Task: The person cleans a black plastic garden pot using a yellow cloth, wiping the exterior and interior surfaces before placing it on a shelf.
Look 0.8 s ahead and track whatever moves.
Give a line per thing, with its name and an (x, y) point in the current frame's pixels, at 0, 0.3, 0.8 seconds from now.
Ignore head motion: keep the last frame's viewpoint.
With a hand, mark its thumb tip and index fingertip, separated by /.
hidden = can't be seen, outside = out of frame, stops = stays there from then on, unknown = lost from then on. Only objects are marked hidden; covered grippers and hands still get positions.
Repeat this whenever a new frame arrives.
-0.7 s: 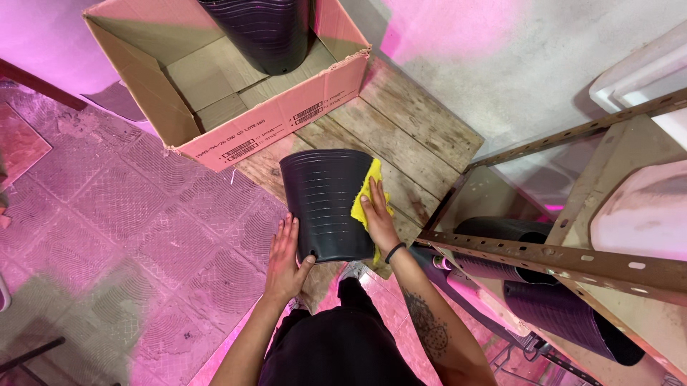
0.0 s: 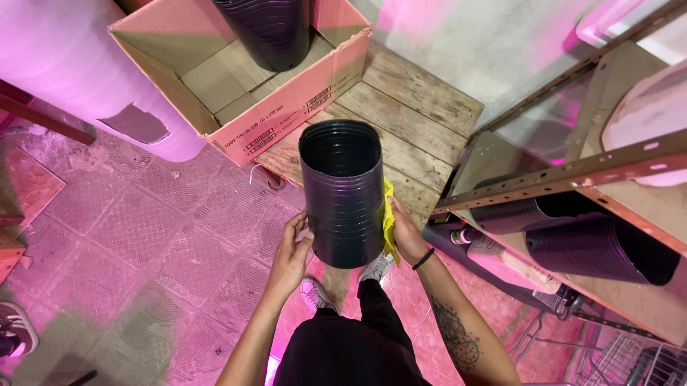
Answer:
black ribbed plastic pot: (342, 194) (383, 193) (495, 308)
yellow cloth: (389, 220) (411, 252) (498, 380)
left hand: (311, 237)/(305, 211) (333, 235)/(329, 205) (435, 332)/(436, 296)
right hand: (394, 201)/(392, 193) (422, 217)/(421, 199) (526, 353)/(524, 318)

